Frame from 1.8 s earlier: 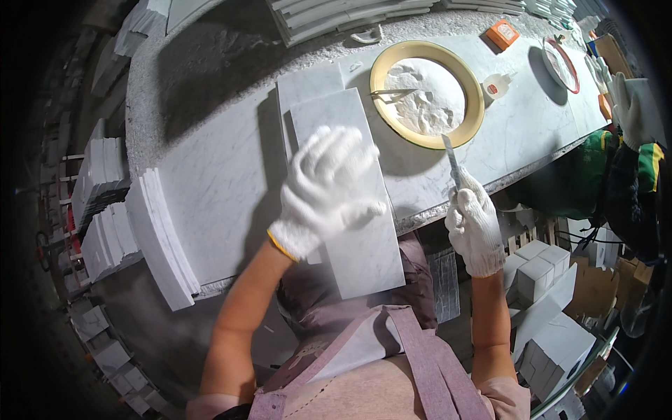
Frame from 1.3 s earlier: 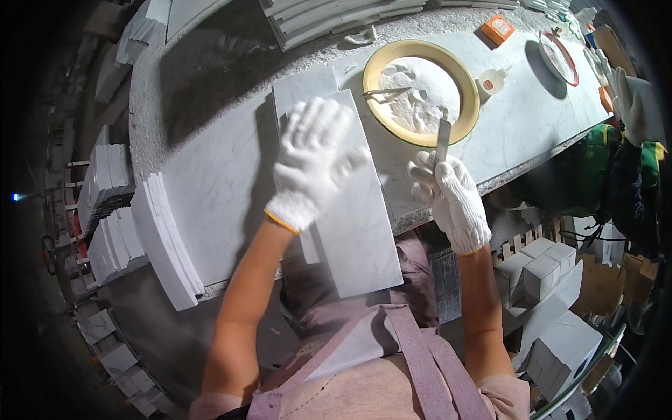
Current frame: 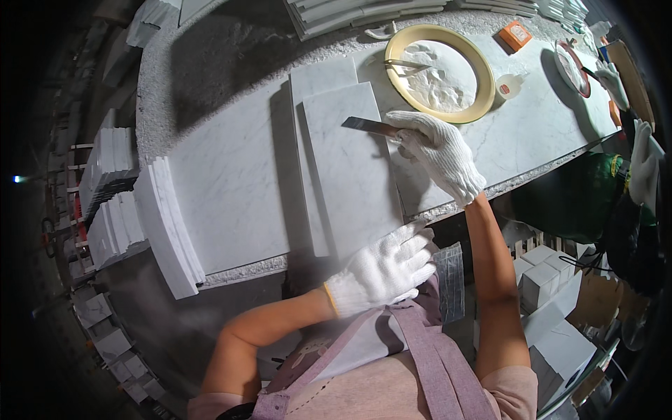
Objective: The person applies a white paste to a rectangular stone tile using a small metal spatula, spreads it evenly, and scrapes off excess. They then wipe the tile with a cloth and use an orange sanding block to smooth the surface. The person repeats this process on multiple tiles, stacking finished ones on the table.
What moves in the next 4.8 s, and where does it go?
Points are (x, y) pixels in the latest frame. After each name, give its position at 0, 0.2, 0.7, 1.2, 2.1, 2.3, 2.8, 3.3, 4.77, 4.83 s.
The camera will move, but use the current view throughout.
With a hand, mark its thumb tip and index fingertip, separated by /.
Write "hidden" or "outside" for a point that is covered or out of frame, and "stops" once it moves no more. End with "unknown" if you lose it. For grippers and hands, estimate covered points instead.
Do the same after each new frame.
rectangular white marble tile: (354, 178) (354, 178) (353, 177) (354, 177) (354, 178) (355, 176) (356, 181) (350, 170) (325, 171) (326, 171)
small metal spatula: (373, 127) (368, 129) (365, 128) (366, 138) (361, 133) (433, 193) (507, 218) (462, 120) (298, 102) (295, 99)
left hand: (415, 291)/(425, 265) (415, 288)/(424, 266) (413, 275)/(420, 269) (412, 271)/(416, 272) (410, 273)/(413, 276) (417, 280)/(424, 273) (401, 219)/(402, 179) (404, 293)/(421, 264) (409, 302)/(407, 298) (411, 304)/(403, 299)
right hand: (404, 138)/(391, 119) (401, 134)/(385, 118) (400, 135)/(384, 122) (403, 147)/(386, 132) (397, 142)/(382, 126) (454, 190)/(444, 173) (508, 230)/(504, 219) (467, 147)/(456, 143) (336, 114)/(315, 94) (329, 107)/(311, 88)

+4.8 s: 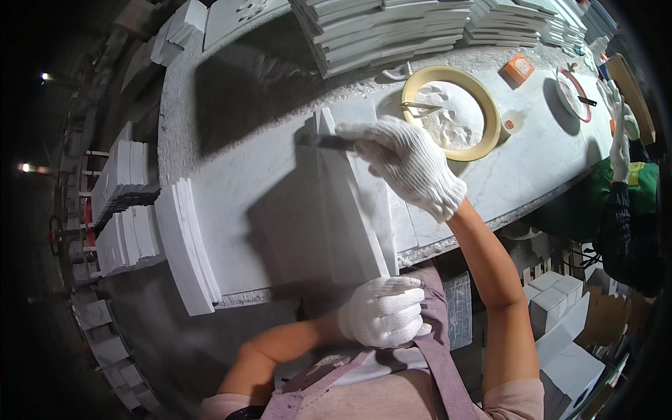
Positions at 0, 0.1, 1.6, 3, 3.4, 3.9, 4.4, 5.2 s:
rectangular white marble tile: (346, 205) (347, 205) (325, 219) (373, 212) (370, 211) (379, 208) (383, 226) (381, 218)
small metal spatula: (326, 142) (323, 139) (314, 173) (476, 220) (470, 206) (430, 213) (474, 154) (473, 143)
left hand: (420, 324)/(418, 321) (421, 326)/(415, 322) (385, 323)/(381, 316) (428, 287)/(423, 286) (446, 281)/(436, 251) (410, 237)/(407, 241) (381, 210)/(380, 196) (367, 159)/(374, 138)
right hand: (359, 154)/(341, 136) (353, 148)/(337, 130) (324, 197)/(324, 166) (472, 233)/(461, 228) (469, 232)/(469, 207) (455, 228)/(451, 207) (496, 171)/(493, 159) (519, 73)/(520, 54)

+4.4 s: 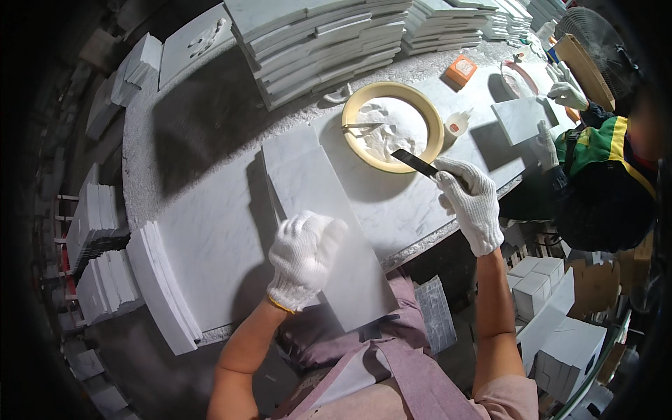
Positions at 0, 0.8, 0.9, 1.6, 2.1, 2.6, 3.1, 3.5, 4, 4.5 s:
orange sanding block: (461, 70) (461, 70) (455, 74) (462, 42) (392, 241) (372, 204) (391, 226) (389, 231) (377, 213) (373, 204)
left hand: (334, 232)/(330, 219) (316, 184)/(319, 163) (314, 182)/(319, 162) (317, 180)/(314, 159) (333, 188)/(330, 165) (338, 191)/(333, 178) (337, 192)/(330, 178) (329, 188)/(327, 189) (335, 190)/(332, 176) (336, 187)/(330, 177)
right hand: (442, 176)/(438, 164) (460, 75)/(460, 56) (456, 74)/(453, 50) (471, 68)/(472, 39) (401, 247)/(401, 217) (378, 222)/(377, 198) (392, 235)/(394, 210) (388, 235)/(390, 209) (384, 229)/(387, 196) (385, 228)/(386, 193)

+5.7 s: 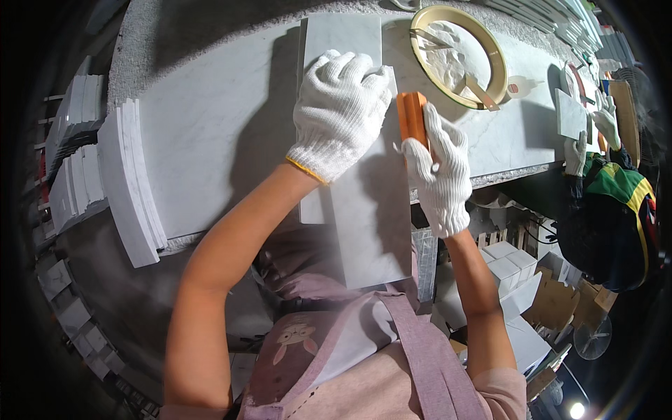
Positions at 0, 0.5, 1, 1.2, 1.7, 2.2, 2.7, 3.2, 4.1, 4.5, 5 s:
rectangular white marble tile: (365, 176) (365, 177) (365, 176) (367, 178) (367, 178) (367, 181) (367, 178) (372, 189) (364, 177) (366, 182) (362, 173)
orange sanding block: (413, 124) (407, 94) (405, 86) (422, 212) (420, 205) (423, 200) (441, 141) stops
left hand: (385, 95)/(382, 77) (382, 93)/(385, 74) (377, 96)/(381, 79) (383, 93)/(387, 77) (384, 90)/(384, 80) (385, 90)/(382, 84) (397, 219)/(423, 167) (365, 278)/(377, 261) (322, 235)/(322, 234) (357, 231)/(326, 248) (358, 231)/(347, 234)
right hand: (407, 158)/(426, 123) (407, 118)/(421, 87) (406, 112)/(421, 77) (419, 230)/(438, 196) (405, 226)/(423, 188) (415, 218)/(434, 187) (473, 164)/(489, 149) (390, 215)/(400, 179) (420, 223)/(387, 223) (386, 256)/(372, 242) (406, 240)/(396, 229)

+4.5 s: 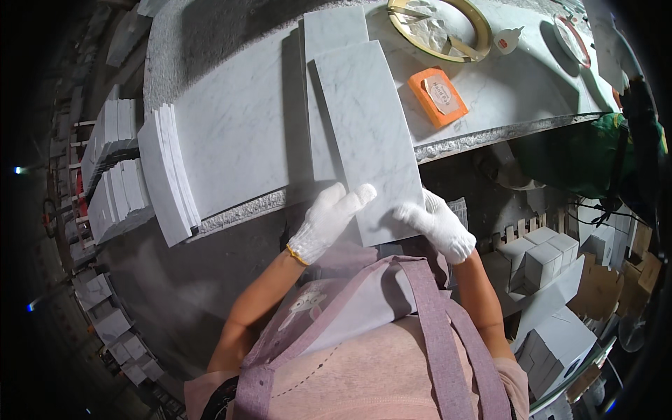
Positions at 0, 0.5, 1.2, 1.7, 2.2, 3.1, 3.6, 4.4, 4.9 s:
rectangular white marble tile: (371, 140) (372, 138) (254, 123) (201, 167) (155, 185) stops
left hand: (371, 191)/(344, 211) (375, 193)/(367, 201) (256, 183)/(250, 173) (209, 214)/(219, 211) (150, 219)/(163, 212) (135, 214)/(129, 215) (234, 192)/(246, 176) (319, 177)/(319, 163) (308, 173)/(316, 167)
right hand: (399, 208)/(388, 202) (422, 198)/(414, 193) (294, 201)/(295, 191) (265, 238)/(270, 241) (293, 225)/(293, 230) (284, 216)/(280, 220) (245, 205)/(227, 180) (408, 135)/(375, 111) (381, 179)/(382, 123)

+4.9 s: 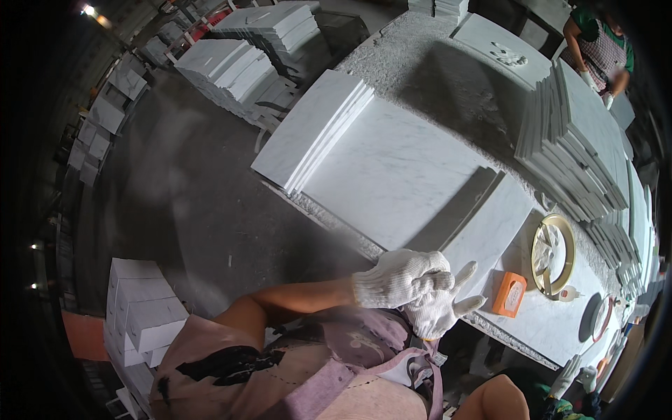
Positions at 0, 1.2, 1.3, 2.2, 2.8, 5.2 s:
left hand: (436, 275)/(441, 275) (434, 276)/(439, 277) (432, 277)/(439, 276) (419, 259)/(418, 259) (514, 247)/(530, 222) (557, 372)/(612, 358)
right hand: (455, 313)/(489, 289) (437, 310)/(475, 296) (444, 313)/(482, 298) unknown

